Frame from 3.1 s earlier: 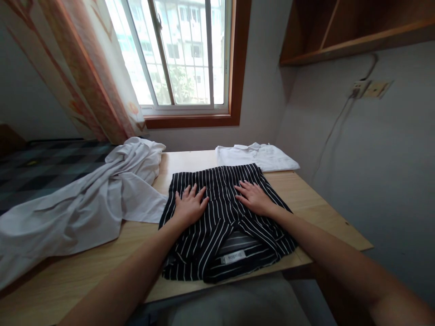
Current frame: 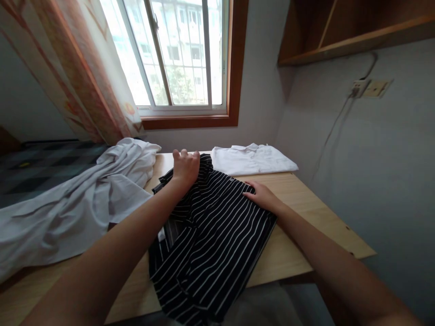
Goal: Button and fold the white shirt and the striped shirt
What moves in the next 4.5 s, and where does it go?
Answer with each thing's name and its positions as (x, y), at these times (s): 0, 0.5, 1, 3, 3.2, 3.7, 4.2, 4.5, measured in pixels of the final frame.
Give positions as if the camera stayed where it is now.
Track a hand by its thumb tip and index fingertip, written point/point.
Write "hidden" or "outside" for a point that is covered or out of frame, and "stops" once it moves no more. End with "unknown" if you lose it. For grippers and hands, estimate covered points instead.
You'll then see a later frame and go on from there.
black shirt with white stripes: (211, 228) (203, 233) (206, 237) (214, 250) (216, 249) (230, 236) (231, 237) (225, 239)
left hand: (194, 159)/(196, 159) (198, 172)/(200, 172) (214, 173)/(216, 173) (147, 302)/(140, 271) (149, 287)/(137, 264) (179, 242)/(167, 228) (179, 237)/(176, 215) (169, 230)/(166, 209)
right hand: (243, 193)/(241, 182) (243, 208)/(234, 201) (238, 193)/(233, 178) (260, 198)/(257, 197) (248, 193)/(245, 198) (265, 188)/(260, 187) (259, 186)/(260, 191) (264, 196)/(267, 200)

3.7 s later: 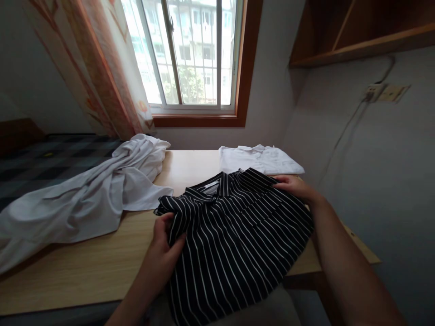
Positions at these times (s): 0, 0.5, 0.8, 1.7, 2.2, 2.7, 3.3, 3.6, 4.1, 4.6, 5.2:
black shirt with white stripes: (232, 232) (234, 233) (227, 235) (224, 232) (223, 198) (223, 206) (221, 212) (218, 221) stops
left hand: (185, 233)/(174, 219) (184, 228)/(182, 208) (175, 222)/(173, 202) (176, 193)/(177, 184) (174, 168)/(179, 156) (183, 181)/(175, 173) (183, 191)/(185, 172) (178, 198)/(182, 178) (185, 190)/(181, 179) (184, 192)/(180, 184) (193, 185)/(195, 178)
right hand: (269, 188)/(264, 187) (263, 186)/(264, 191) (267, 196)/(271, 200) (259, 179)/(259, 177) (270, 160)/(271, 157) (263, 176)/(266, 170) (267, 196)/(258, 181) (273, 206)/(263, 198) (259, 180)/(262, 181) stops

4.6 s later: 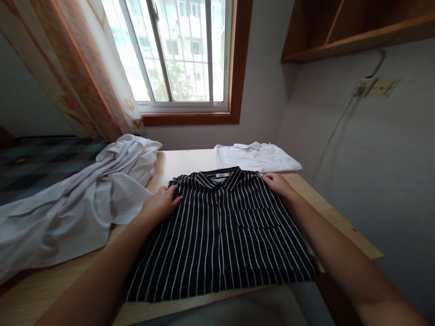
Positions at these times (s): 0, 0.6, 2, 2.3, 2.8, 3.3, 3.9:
left hand: (181, 196)/(176, 187) (190, 188)/(191, 180) (204, 200)/(208, 193) (209, 208)/(217, 199) (210, 209)/(219, 198) stops
right hand: (260, 175)/(262, 184) (259, 178)/(260, 183) (261, 180)/(255, 178) stops

